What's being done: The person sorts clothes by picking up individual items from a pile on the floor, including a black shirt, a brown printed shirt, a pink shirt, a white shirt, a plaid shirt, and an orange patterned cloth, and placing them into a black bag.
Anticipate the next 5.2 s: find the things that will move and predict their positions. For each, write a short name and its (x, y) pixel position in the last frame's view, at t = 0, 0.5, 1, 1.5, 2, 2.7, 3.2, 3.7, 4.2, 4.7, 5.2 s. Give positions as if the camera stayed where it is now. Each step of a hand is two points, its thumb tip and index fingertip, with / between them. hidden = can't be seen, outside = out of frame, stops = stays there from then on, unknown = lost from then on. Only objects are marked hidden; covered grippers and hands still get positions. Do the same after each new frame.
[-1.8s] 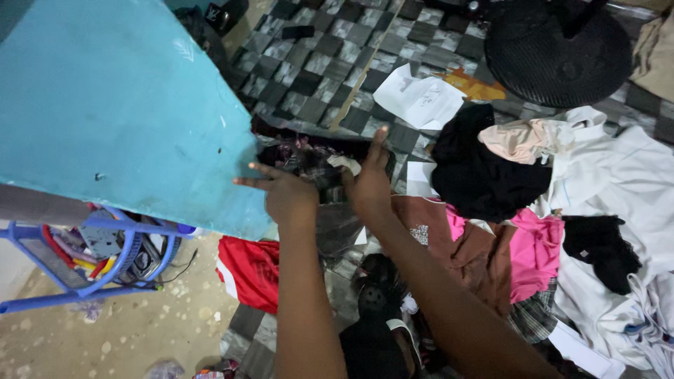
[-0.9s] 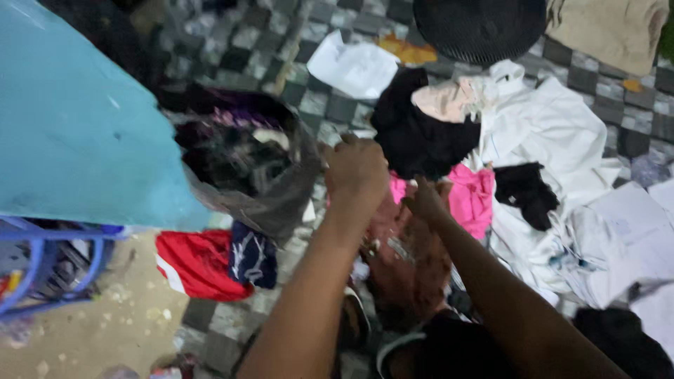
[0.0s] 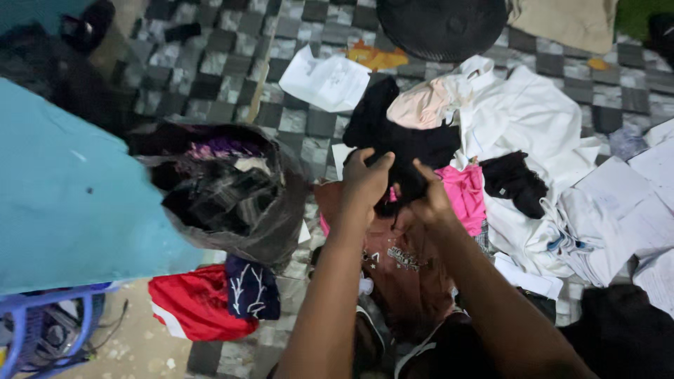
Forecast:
black bundled garment: (400, 174) (468, 186) (434, 166) (298, 145) (51, 209) (227, 184) (221, 177) (253, 166) (273, 193) (263, 182) (263, 182)
black plastic bag: (221, 189) (221, 189) (221, 189) (221, 189) (221, 189) (221, 189) (223, 186) (208, 193) (208, 194) (231, 185) (226, 180)
left hand: (390, 149)/(370, 149) (397, 126)/(436, 126) (387, 127)/(371, 134) (258, 153)/(263, 144) (76, 203)/(31, 202) (233, 177)/(207, 197) (270, 219)/(259, 216) (280, 219)/(275, 210) (288, 217)/(284, 210) (218, 194)/(206, 192) (174, 186)/(135, 174)
right hand: (416, 159)/(406, 161) (534, 133)/(504, 133) (481, 140)/(450, 130) (376, 149)/(382, 120) (282, 202)/(275, 186) (275, 189)/(265, 186) (274, 180)/(270, 167) (264, 203)/(256, 196) (291, 221)/(283, 216) (256, 123)/(264, 103) (333, 109)/(327, 100)

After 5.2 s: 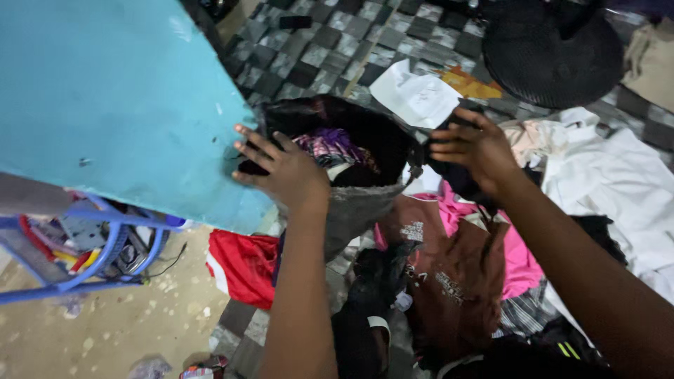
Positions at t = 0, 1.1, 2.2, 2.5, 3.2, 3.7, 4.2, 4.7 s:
black shirt: (463, 168) (489, 154) (567, 147) (541, 194) (571, 214) (582, 181) (571, 202) (575, 221)
left hand: (297, 156)/(270, 134) (505, 198)/(496, 167) (591, 188)/(578, 164) (543, 166)/(515, 156) (517, 181)/(506, 181) (584, 150)/(588, 139) (591, 147)/(557, 126) (518, 204)/(512, 177)
right hand: (467, 125)/(459, 114) (482, 198)/(487, 199) (581, 238)/(590, 203) (605, 206)/(592, 206) outside outside/(655, 185) outside/(640, 195) (668, 217)/outside

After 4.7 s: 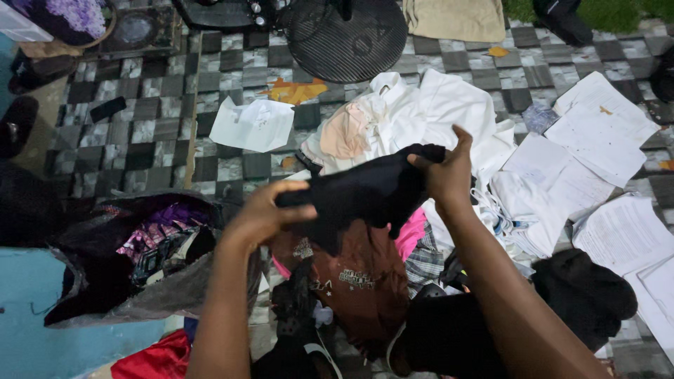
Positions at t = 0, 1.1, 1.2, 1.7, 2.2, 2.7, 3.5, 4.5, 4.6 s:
black shirt: (363, 195) (347, 194) (338, 184) (317, 181) (365, 178) (325, 183) (173, 260) hidden hidden
left hand: (307, 211)/(299, 188) (316, 179)/(324, 187) (312, 180)/(331, 187) (302, 179)/(314, 172) (328, 165)/(350, 162) (289, 179)/(300, 179) (157, 267)/(152, 241) (335, 250)/(332, 237) (338, 245)/(335, 234)
right hand: (407, 162)/(422, 145) (368, 182)/(368, 172) (338, 213)/(333, 191) (380, 151)/(369, 154) (410, 153)/(366, 153) (401, 145)/(369, 148) (387, 149)/(362, 165) (361, 160)/(356, 162) (361, 158)/(355, 159)

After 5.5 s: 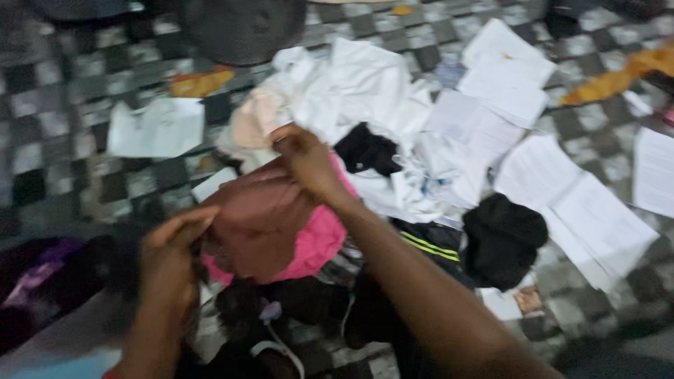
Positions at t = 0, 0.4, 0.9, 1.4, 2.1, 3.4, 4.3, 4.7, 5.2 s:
brown printed garment: (258, 221) (238, 187) (274, 219) (274, 194) (272, 175) (256, 244) (231, 217) (189, 194) (272, 225)
left hand: (206, 226)/(212, 220) (167, 209)/(165, 187) (244, 202)/(223, 187) (253, 209)/(188, 176) (196, 213)/(199, 192) (120, 205)/(193, 194) (200, 229)/(154, 191) (171, 207)/(129, 210) (235, 198)/(214, 202)
right hand: (279, 148)/(275, 146) (297, 170)/(275, 118) (288, 172)/(284, 152) (283, 163)/(267, 148) (328, 112)/(321, 107) (281, 146)/(271, 145) (294, 197)/(282, 171) (257, 183)/(250, 171) (280, 147)/(269, 153)

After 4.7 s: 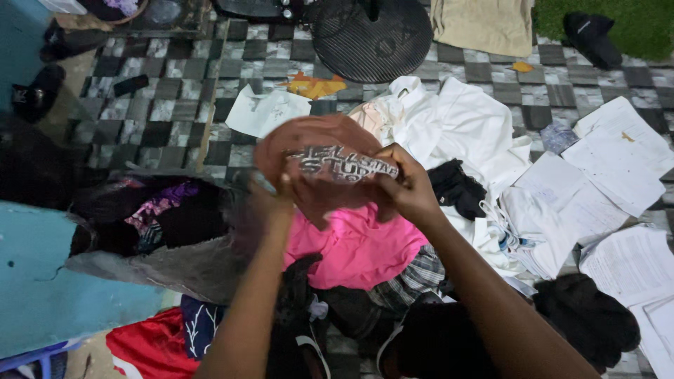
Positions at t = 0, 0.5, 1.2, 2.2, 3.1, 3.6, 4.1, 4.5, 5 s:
brown printed garment: (321, 166) (378, 217) (372, 207) (324, 128) (163, 255) (130, 246) (153, 267) stops
navy patterned and red clothes bundle: (163, 337) (163, 337) (163, 337) (163, 337) (163, 337) (163, 337) (163, 337) (162, 336) outside
black plastic bag: (160, 234) (160, 234) (160, 234) (160, 234) (169, 224) (162, 211) (133, 231) (90, 258) (78, 270)
left hand: (291, 174)/(257, 166) (345, 184)/(317, 183) (310, 165)/(339, 159) (287, 159)/(300, 158) (146, 260)/(150, 254) (132, 269)/(142, 247) (163, 361)/(144, 352) (204, 316)/(165, 316) outside
right hand: (375, 176)/(375, 164) (407, 151)/(394, 154) (418, 151)/(418, 146) (370, 135)/(359, 122) (164, 257)/(149, 238) (179, 261)/(175, 248) (121, 271)/(116, 250) (125, 290)/(110, 286) (108, 317)/(95, 305)

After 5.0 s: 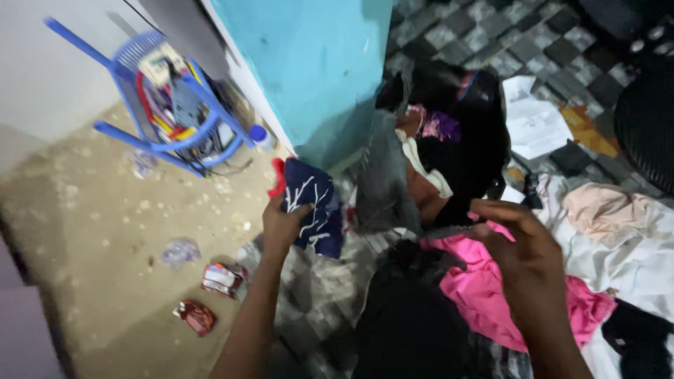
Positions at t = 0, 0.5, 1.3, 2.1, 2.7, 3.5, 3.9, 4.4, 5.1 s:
navy patterned and red clothes bundle: (307, 204) (438, 166) (548, 87) (472, 165) (450, 169) (472, 169) stops
pink shirt: (505, 293) (505, 293) (505, 293) (505, 293) (505, 293) (529, 301) (615, 323) outside hidden
black plastic bag: (437, 147) (434, 159) (428, 178) (459, 171) (471, 169) (443, 170) stops
left hand: (311, 209)/(295, 204) (361, 148)/(384, 147) (431, 142)/(435, 131) (505, 205)/(505, 163) (465, 210)/(480, 179) (647, 301)/(644, 296) (614, 298)/(615, 295) outside outside
right hand: (485, 229)/(485, 209) (469, 184)/(469, 136) (580, 111)/(567, 91) (527, 196)/(557, 175) (584, 201)/(580, 190) (546, 348)/(538, 345) outside/(646, 344) outside unknown

